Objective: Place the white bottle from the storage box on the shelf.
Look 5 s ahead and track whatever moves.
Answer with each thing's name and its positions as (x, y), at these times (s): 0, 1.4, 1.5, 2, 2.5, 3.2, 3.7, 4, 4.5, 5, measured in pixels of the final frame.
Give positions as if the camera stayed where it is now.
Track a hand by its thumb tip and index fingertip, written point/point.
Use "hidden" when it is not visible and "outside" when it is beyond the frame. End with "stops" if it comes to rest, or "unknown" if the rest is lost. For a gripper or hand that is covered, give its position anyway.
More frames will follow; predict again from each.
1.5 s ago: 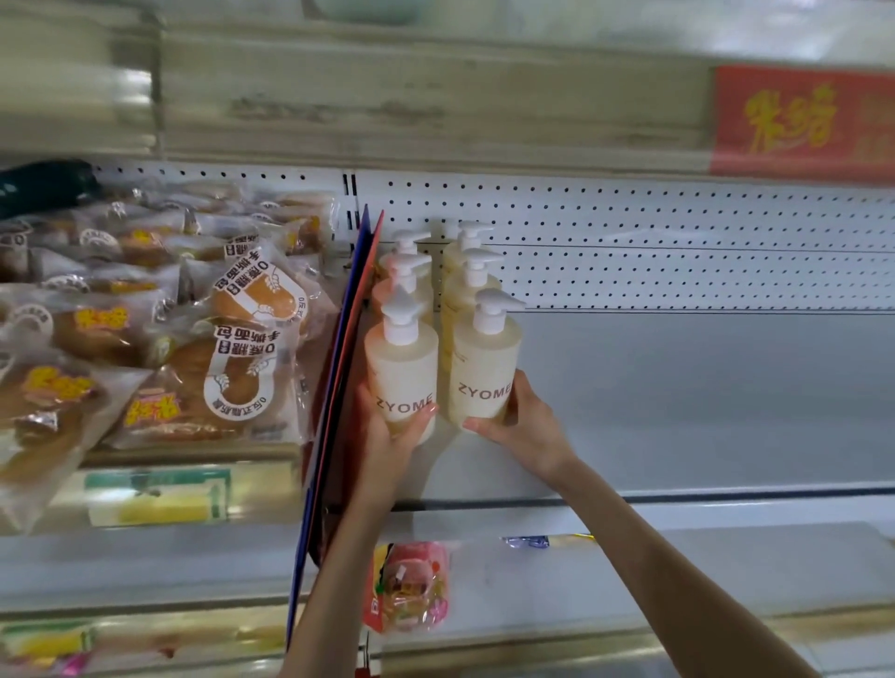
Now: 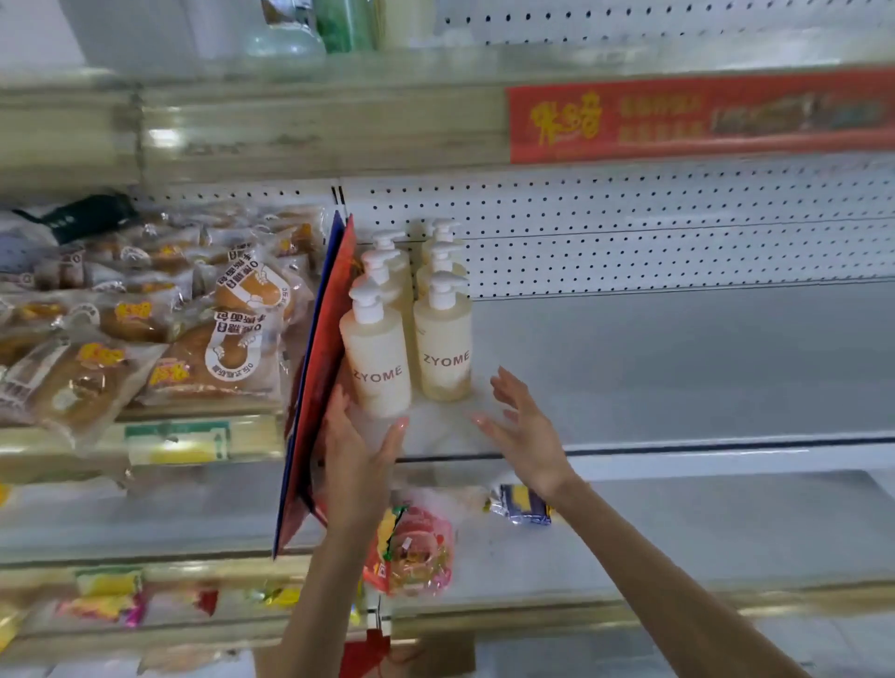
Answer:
white ZYOME pump bottle: hidden outside outside outside outside (866, 626) (695, 474) (581, 442) (527, 394) (513, 332)
left hand: (403, 419)/(343, 383) outside outside outside outside/(762, 639) (857, 553)/(859, 432) (652, 485)/(597, 359) (562, 447)/(557, 412) (500, 400)/(499, 376) (418, 381)/(344, 351)
right hand: (470, 417)/(496, 371) outside outside outside outside outside/(743, 560) (678, 536)/(631, 473) (582, 485)/(559, 449) (514, 443)/(519, 402) (505, 370)/(518, 338)

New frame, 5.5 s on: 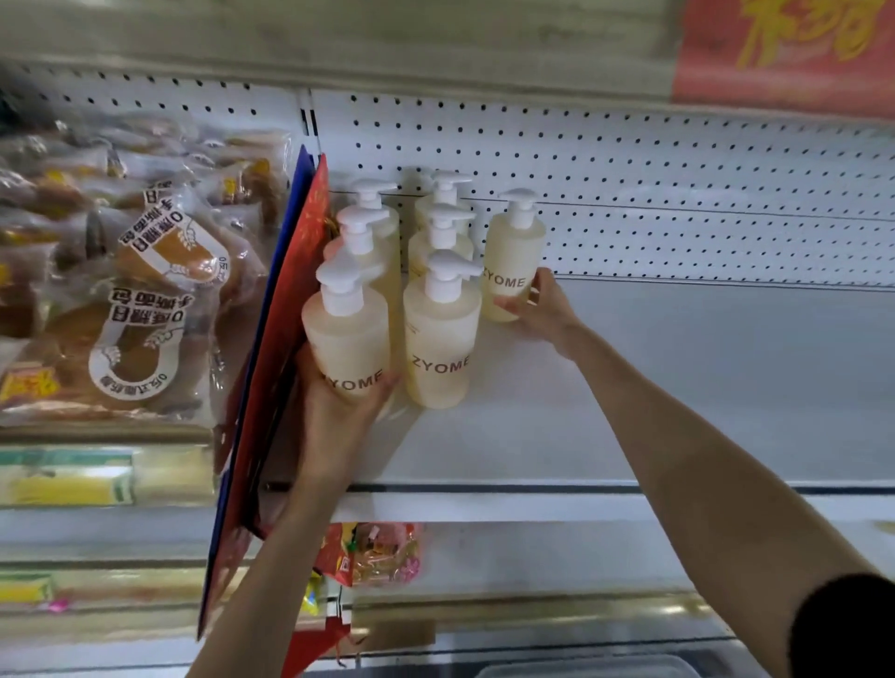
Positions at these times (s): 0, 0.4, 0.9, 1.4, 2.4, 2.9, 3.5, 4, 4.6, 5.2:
white ZYOME pump bottle: (512, 261) (501, 238) (502, 236) (501, 237) stops
left hand: (403, 374)/(336, 326) (417, 374)/(329, 330) (401, 378)/(332, 330) (401, 379)/(331, 330) (395, 380)/(324, 334) (561, 633)/(502, 580) outside outside outside outside
right hand: (495, 298)/(521, 276) (486, 269)/(512, 257) (486, 270)/(508, 256) (483, 271)/(514, 254) (501, 279)/(521, 292) (655, 589)/(644, 539) outside outside outside outside

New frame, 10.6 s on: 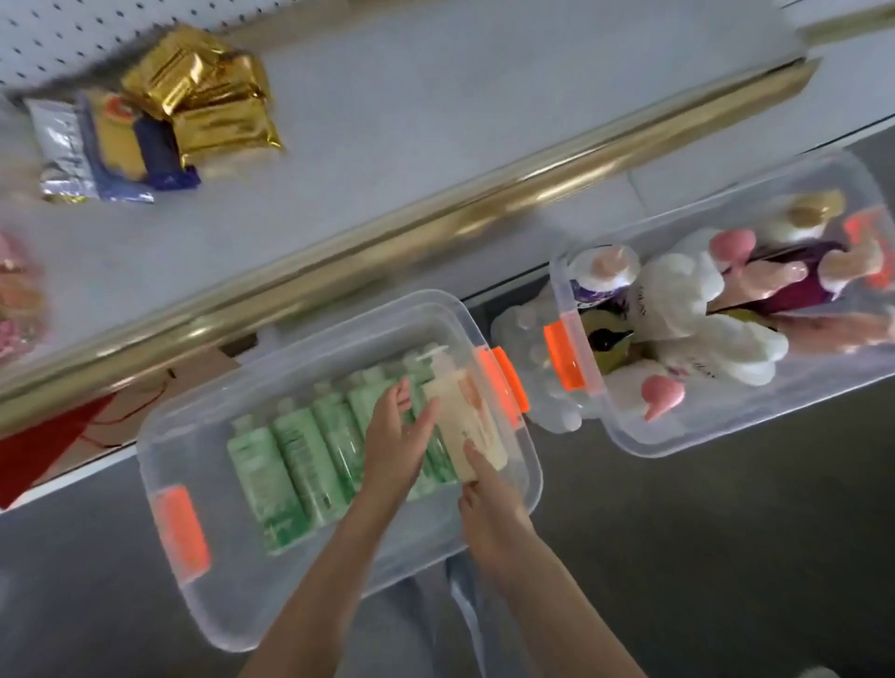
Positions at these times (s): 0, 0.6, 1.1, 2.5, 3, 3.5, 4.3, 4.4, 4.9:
white ZYOME pump bottle: (464, 419) (455, 399) (437, 420) hidden hidden hidden hidden hidden hidden
left hand: (434, 398)/(408, 379) (454, 355)/(443, 358) (430, 375)/(403, 379) unknown
right hand: (457, 444)/(461, 454) (470, 412)/(466, 410) (442, 451)/(450, 440) unknown

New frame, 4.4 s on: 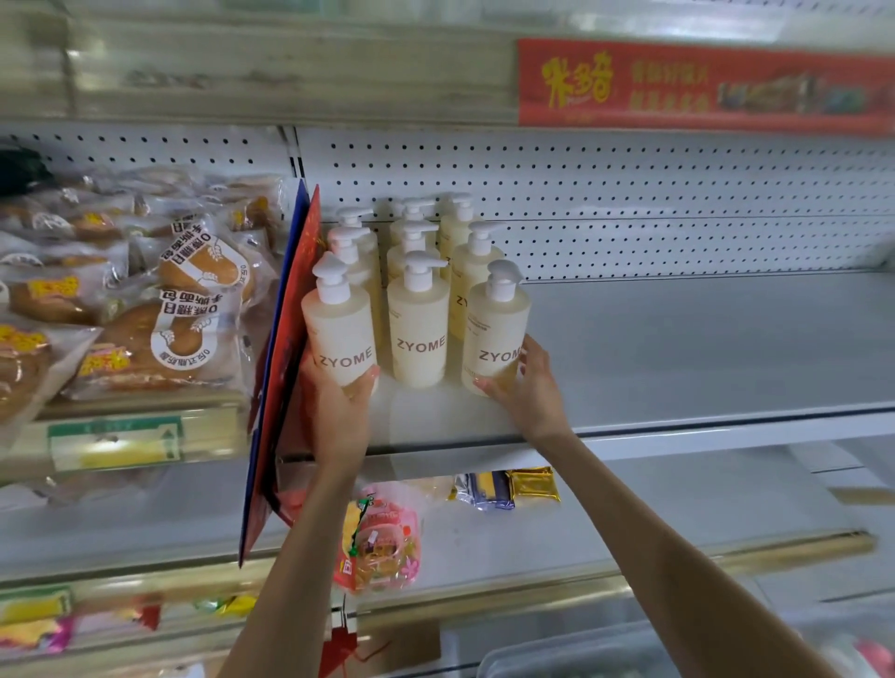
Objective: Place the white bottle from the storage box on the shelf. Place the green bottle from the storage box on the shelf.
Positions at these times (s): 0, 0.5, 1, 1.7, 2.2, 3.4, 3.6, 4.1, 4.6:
left hand: (372, 369)/(315, 345) (369, 381)/(322, 360) (366, 382)/(323, 360) (366, 381)/(322, 361) (366, 381)/(322, 361) (367, 379)/(323, 359) (373, 404)/(323, 375) (599, 631)/(576, 613) outside
right hand: (479, 379)/(514, 334) (394, 362)/(447, 331) (391, 364)/(437, 337) (394, 368)/(437, 336) (462, 406)/(484, 378) (467, 378)/(509, 339) (500, 383)/(535, 348) (685, 643)/(686, 623) outside

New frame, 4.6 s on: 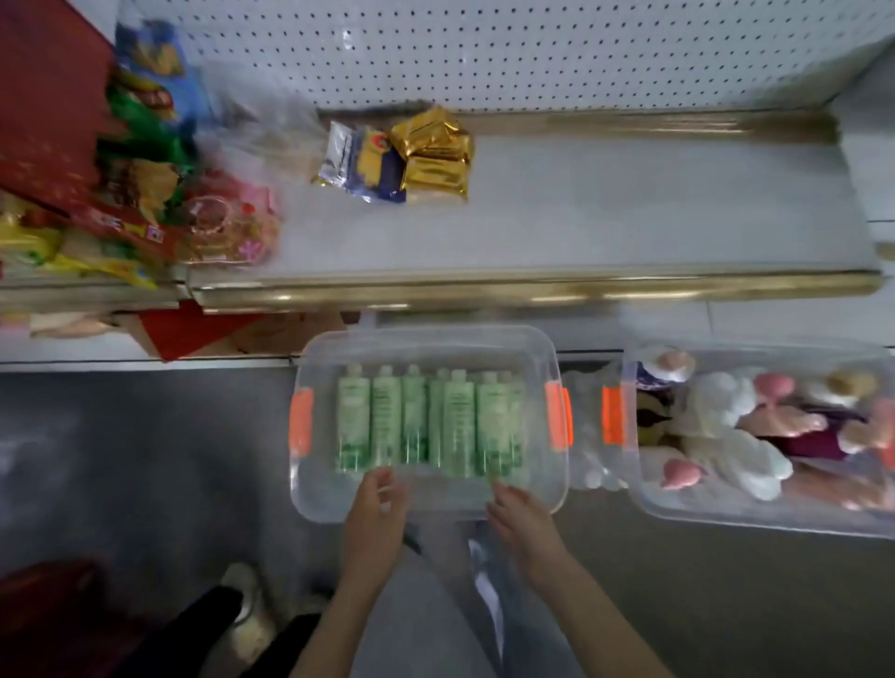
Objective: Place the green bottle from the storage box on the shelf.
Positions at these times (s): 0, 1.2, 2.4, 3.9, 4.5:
green bottle: (492, 424) (502, 414) hidden outside outside
left hand: (404, 483)/(397, 471) (523, 375)/(510, 353) unknown
right hand: (488, 488)/(487, 497) (495, 432)/(491, 437) outside outside outside

